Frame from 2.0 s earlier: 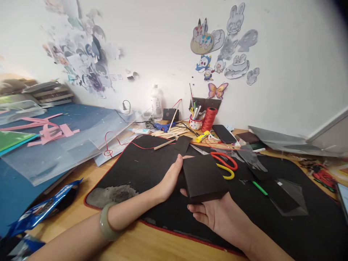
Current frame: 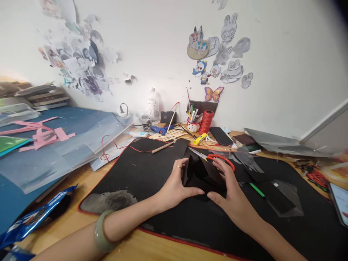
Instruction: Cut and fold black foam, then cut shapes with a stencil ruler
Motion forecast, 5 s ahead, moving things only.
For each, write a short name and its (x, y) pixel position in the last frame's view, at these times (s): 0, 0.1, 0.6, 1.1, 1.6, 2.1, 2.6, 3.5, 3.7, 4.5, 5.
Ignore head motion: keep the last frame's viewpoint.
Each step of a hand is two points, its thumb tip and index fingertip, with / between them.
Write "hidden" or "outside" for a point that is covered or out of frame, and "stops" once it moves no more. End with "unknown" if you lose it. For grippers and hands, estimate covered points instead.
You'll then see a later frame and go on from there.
black foam box cutout (cross-shaped): (203, 176) (203, 177) (204, 183) (203, 186) (204, 182) (203, 181) (201, 172) (192, 200) (187, 200) (187, 204) (190, 198)
left hand: (204, 192)/(192, 159) (204, 194)/(191, 160) (207, 212)/(193, 157) (206, 213)/(192, 157) (205, 201)/(192, 159) (201, 207)/(193, 162) (190, 175)/(185, 151) (183, 163)/(176, 151) (175, 150)/(174, 141) (170, 209)/(184, 196) (166, 184)/(181, 177)
right hand: (208, 190)/(216, 160) (209, 186)/(216, 159) (207, 199)/(210, 163) (200, 206)/(205, 167) (211, 185)/(209, 165) (222, 186)/(219, 163) (235, 166)/(237, 157) (227, 174)/(225, 173) (210, 200)/(203, 193) (207, 201)/(207, 207) (210, 193)/(208, 197)

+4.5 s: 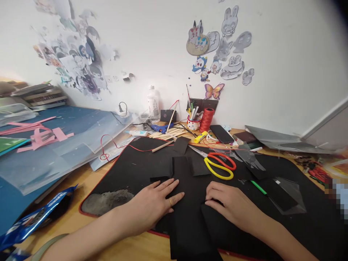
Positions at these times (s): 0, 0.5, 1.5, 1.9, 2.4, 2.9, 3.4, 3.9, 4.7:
black foam box cutout (cross-shaped): (188, 203) (191, 197) (189, 191) (187, 189) (189, 193) (188, 194) stops
left hand: (171, 209)/(185, 195) (167, 184)/(182, 176) (170, 175)/(178, 170) (165, 165)/(170, 165) (152, 194)/(171, 210) (153, 193)/(171, 212) (156, 189)/(163, 206) (161, 192)/(177, 200) (159, 159)/(164, 165)
right hand: (208, 200)/(208, 206) (211, 192)/(210, 196) (205, 190)/(200, 179) (213, 187)/(206, 183) (207, 209)/(199, 208) (209, 213)/(205, 209) (212, 209)/(206, 204) (209, 207)/(206, 205) (225, 170)/(224, 170)

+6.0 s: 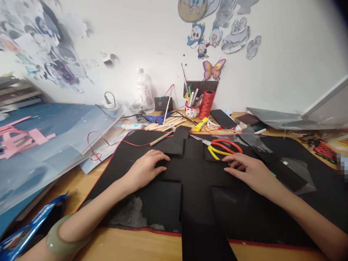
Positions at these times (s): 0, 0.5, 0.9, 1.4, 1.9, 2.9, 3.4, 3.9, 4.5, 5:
black foam box cutout (cross-shaped): (196, 184) (194, 180) (187, 166) (188, 153) (189, 156) (194, 162) (185, 164) (184, 163) (188, 157) (197, 183)
left hand: (166, 167)/(170, 161) (165, 161)/(170, 154) (161, 152)/(163, 138) (156, 147)/(147, 130) (157, 147)/(150, 134) (186, 169)/(190, 164) (186, 175)/(186, 164) (181, 166)/(185, 164) (185, 185)/(189, 164) (182, 185)/(190, 176)
right hand: (225, 168)/(223, 162) (228, 164)/(226, 156) (233, 155)/(227, 151) (213, 184)/(208, 173) (217, 187)/(212, 175) (214, 180)/(207, 170) (212, 174)/(205, 176) (212, 192)/(204, 176) (209, 186)/(205, 182) (245, 145)/(218, 150)

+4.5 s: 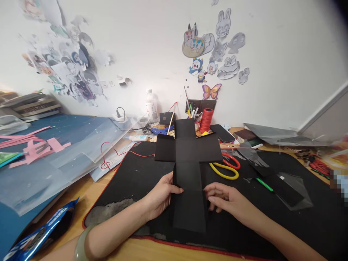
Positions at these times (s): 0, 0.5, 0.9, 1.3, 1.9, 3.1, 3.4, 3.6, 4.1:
black foam box cutout (cross-shaped): (189, 168) (197, 193) (195, 196) (193, 205) (199, 191) (204, 188) (204, 192) (205, 192) (205, 175)
left hand: (186, 194)/(190, 175) (184, 194)/(191, 186) (182, 193)/(190, 185) (178, 199)/(185, 199) (180, 186)/(177, 190) (197, 222)/(205, 213) (196, 226)/(206, 217) (198, 228)/(208, 221) (194, 151)/(191, 158)
right hand: (209, 197)/(205, 193) (239, 159)/(216, 162) (226, 168)/(220, 172) (239, 160)/(225, 158) (232, 174)/(222, 170) (234, 176)/(234, 178) (233, 176)/(228, 170) (233, 181)/(226, 176) (238, 175)/(238, 178)

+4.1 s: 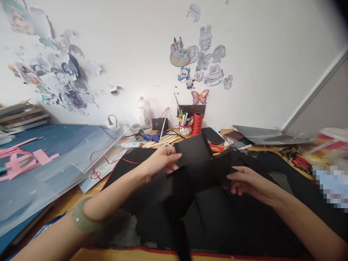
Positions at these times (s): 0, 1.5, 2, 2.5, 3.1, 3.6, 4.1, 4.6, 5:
black foam box cutout (cross-shaped): (195, 178) hidden hidden hidden (193, 186) (195, 187) (201, 190) (203, 197) (208, 190)
clear stencil ruler: hidden hidden hidden (210, 86) (198, 172) (203, 175) (196, 184) (196, 193) (204, 182)
right hand: (225, 176)/(226, 179) (180, 142)/(179, 141) unknown

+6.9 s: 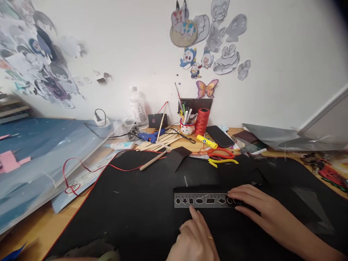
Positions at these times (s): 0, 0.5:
left hand: (202, 230)/(198, 211) (200, 237)/(200, 219)
right hand: (238, 206)/(228, 198) (242, 197)/(229, 195)

